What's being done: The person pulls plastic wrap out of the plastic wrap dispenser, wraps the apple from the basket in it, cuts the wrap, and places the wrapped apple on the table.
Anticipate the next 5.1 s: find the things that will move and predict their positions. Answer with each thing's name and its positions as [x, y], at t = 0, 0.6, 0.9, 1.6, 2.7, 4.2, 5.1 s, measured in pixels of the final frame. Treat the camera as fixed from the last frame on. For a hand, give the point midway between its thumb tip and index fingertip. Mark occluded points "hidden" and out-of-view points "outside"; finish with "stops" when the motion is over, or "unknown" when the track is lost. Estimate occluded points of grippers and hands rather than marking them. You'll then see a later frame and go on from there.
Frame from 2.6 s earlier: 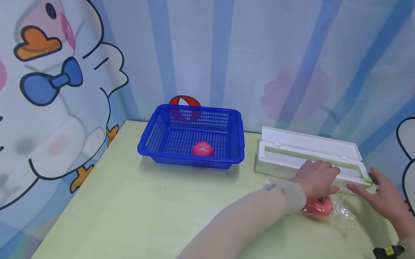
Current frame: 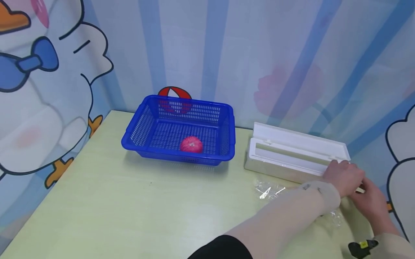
left hand: [344, 179] [345, 179] [345, 180] [322, 168] [260, 150] [267, 156] [265, 161]
right hand: [339, 176] [340, 177] [341, 179] [336, 172] [334, 170] [334, 170] [332, 186]

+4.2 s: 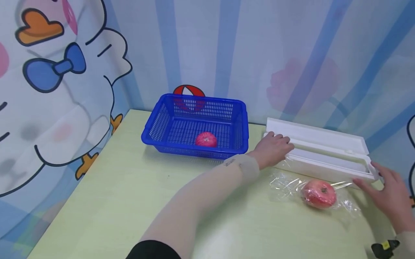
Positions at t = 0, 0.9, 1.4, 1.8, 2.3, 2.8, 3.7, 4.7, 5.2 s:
red apple: [319, 194] [319, 194] [319, 194] [319, 194] [319, 194] [319, 194] [323, 194] [307, 192] [280, 183]
clear plastic wrap sheet: [313, 194] [313, 194] [313, 194] [313, 194] [313, 194] [316, 193] [320, 193] [300, 189] [272, 183]
left hand: [281, 152] [279, 157] [278, 165] [280, 172] [278, 179] [289, 181] [316, 189] [299, 188] [275, 177]
right hand: [353, 166] [351, 183] [351, 191] [350, 198] [347, 202] [349, 202] [342, 181] [300, 189] [279, 179]

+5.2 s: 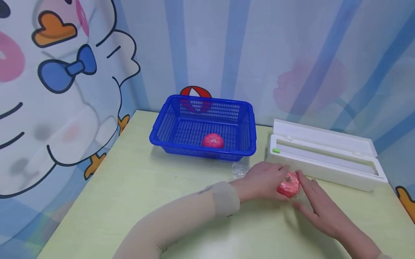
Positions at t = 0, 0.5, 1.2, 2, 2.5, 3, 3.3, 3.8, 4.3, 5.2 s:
red apple: [288, 185] [272, 177] [270, 173] [271, 174] [270, 177] [265, 179] [264, 181] [263, 178] [263, 177] [261, 169]
clear plastic wrap sheet: [288, 183] [272, 176] [268, 173] [270, 174] [270, 177] [265, 179] [263, 181] [262, 178] [261, 177] [260, 169]
left hand: [282, 179] [267, 174] [265, 169] [266, 170] [265, 172] [262, 174] [259, 176] [256, 173] [250, 170] [243, 161]
right hand: [286, 181] [275, 171] [278, 163] [280, 164] [274, 164] [268, 165] [268, 170] [261, 172] [261, 171] [259, 165]

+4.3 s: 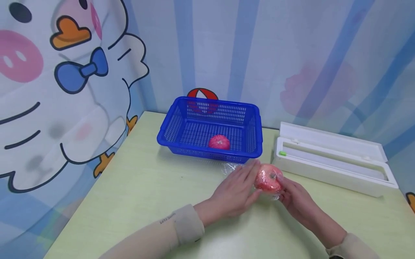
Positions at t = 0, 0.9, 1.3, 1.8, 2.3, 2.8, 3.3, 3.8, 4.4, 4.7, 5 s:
red apple: [268, 179] [267, 171] [264, 173] [261, 175] [258, 173] [258, 174] [258, 169] [256, 166] stops
clear plastic wrap sheet: [267, 179] [266, 172] [264, 174] [261, 177] [257, 176] [257, 176] [256, 171] [254, 168] [255, 165] stops
left hand: [256, 172] [249, 162] [252, 162] [250, 165] [247, 163] [247, 163] [240, 156] [241, 155] [239, 153] stops
right hand: [267, 174] [264, 168] [265, 166] [261, 167] [262, 163] [253, 170] [253, 166] [252, 164] stops

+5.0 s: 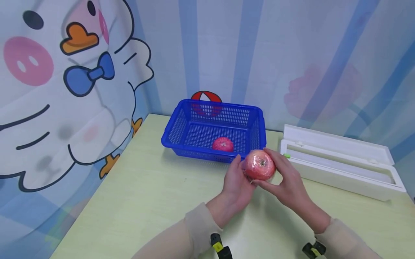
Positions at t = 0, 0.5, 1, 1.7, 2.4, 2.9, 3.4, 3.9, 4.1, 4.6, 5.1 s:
red apple: [259, 165] [260, 169] [259, 173] [243, 179] [211, 180] [203, 180] [201, 180] stops
clear plastic wrap sheet: [258, 167] [258, 171] [258, 174] [243, 179] [211, 179] [203, 179] stops
left hand: [244, 153] [241, 158] [244, 163] [233, 167] [206, 168] [198, 168] [197, 169] [198, 160] [214, 156] [272, 154] [295, 159]
right hand: [255, 163] [256, 166] [255, 171] [239, 175] [209, 176] [202, 176] [201, 177] [227, 181] [252, 183] [302, 165] [337, 170]

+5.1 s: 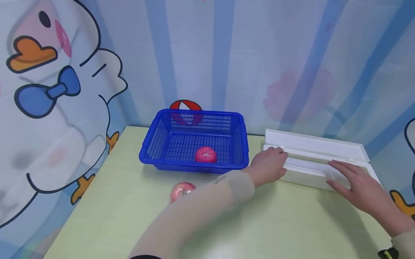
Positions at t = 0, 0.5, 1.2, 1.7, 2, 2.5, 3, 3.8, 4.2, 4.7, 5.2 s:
clear plastic wrap sheet: hidden [317, 169] [317, 169] [317, 169] [317, 169] [318, 170] [319, 169] [320, 161] [322, 157] [326, 154] [330, 150]
left hand: [278, 162] [281, 165] [278, 165] [279, 164] [280, 163] [278, 163] [279, 161] [281, 151] [282, 146] [285, 141] [287, 136]
right hand: [318, 170] [330, 172] [332, 176] [333, 178] [334, 178] [334, 176] [336, 174] [339, 164] [343, 159] [347, 154] [353, 149]

